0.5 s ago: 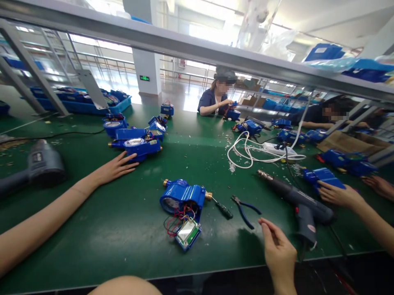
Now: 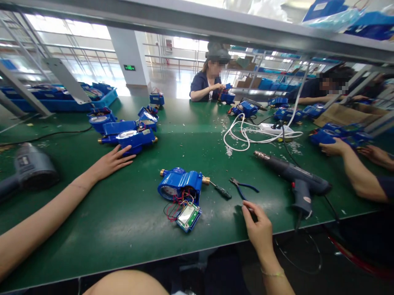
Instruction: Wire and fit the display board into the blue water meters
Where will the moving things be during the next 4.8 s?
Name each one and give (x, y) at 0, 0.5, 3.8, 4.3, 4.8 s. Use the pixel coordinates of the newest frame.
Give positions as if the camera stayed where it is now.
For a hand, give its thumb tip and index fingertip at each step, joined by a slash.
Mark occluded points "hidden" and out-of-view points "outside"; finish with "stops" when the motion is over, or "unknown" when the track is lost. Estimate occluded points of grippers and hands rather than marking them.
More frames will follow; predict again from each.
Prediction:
green-handled screwdriver: (220, 191) (223, 197) (226, 199) (226, 199) (232, 198)
right hand: (245, 207)/(243, 203) (227, 196)/(227, 194) stops

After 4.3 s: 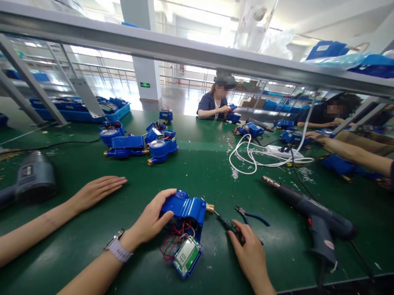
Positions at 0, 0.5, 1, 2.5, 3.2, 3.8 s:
wired display board in blue housing: (187, 256) (187, 256) (187, 256) (190, 262) (181, 265) (181, 272)
green-handled screwdriver: (228, 225) (227, 218) (244, 212) (214, 245) outside outside
left hand: (172, 211)/(177, 191) (173, 231)/(176, 201) (176, 218)/(175, 197) (188, 289)/(202, 247) outside/(196, 247) outside/(194, 259)
right hand: (232, 230)/(232, 222) (233, 228)/(234, 225) (251, 227)/(245, 231) (223, 259)/(211, 253) outside outside

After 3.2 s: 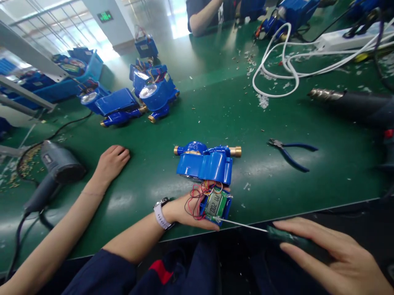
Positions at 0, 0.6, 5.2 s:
green-handled screwdriver: (271, 233) (259, 245) (248, 246)
left hand: (216, 227)/(229, 190) (218, 230)/(228, 198) (219, 240)/(228, 200)
right hand: (285, 247)/(277, 229) (279, 261)/(262, 242) (256, 259)/(232, 239)

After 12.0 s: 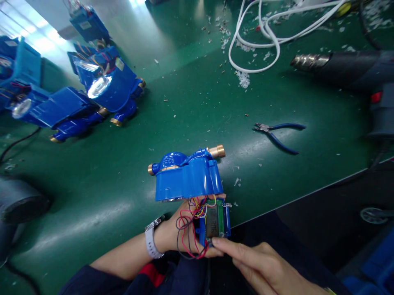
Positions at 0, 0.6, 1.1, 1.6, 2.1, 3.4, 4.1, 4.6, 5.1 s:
wired display board in blue housing: (215, 221) (215, 218) (216, 217) (216, 216) (215, 219) (206, 242) (205, 248) (214, 216) (221, 191)
green-handled screwdriver: hidden hidden hidden (233, 247) (258, 239) (271, 182) (235, 162) stops
left hand: (217, 261)/(216, 197) (221, 263)/(214, 196) (227, 255)/(216, 185) (233, 250)/(214, 183) (227, 254)/(211, 194) (196, 288)/(213, 192) (193, 293)/(217, 197) (222, 242)/(214, 189) (232, 207)/(218, 169)
right hand: (236, 261)/(210, 239) (234, 258)/(210, 236) (237, 259)/(213, 235) (239, 258)/(222, 231) (265, 242)/(243, 214) (267, 191)/(266, 160) (253, 182)/(261, 150) (262, 201)/(260, 178) (259, 207)/(251, 193)

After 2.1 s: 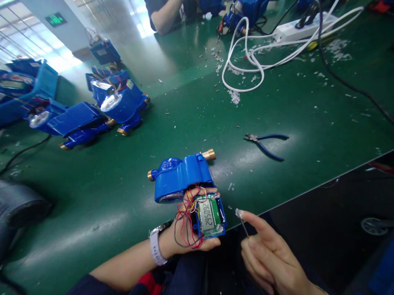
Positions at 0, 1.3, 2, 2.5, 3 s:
wired display board in blue housing: (209, 216) (200, 235) (199, 240) (208, 216) (215, 194)
green-handled screwdriver: (247, 235) (259, 185) (228, 168) stops
left hand: (219, 248)/(205, 193) (191, 274)/(207, 192) (187, 278)/(210, 196) (216, 241)/(208, 191) (226, 209)/(213, 173)
right hand: (253, 236)/(234, 213) (255, 191)/(255, 166) (244, 185)/(251, 157) (252, 202)/(250, 181) (250, 208)/(242, 194)

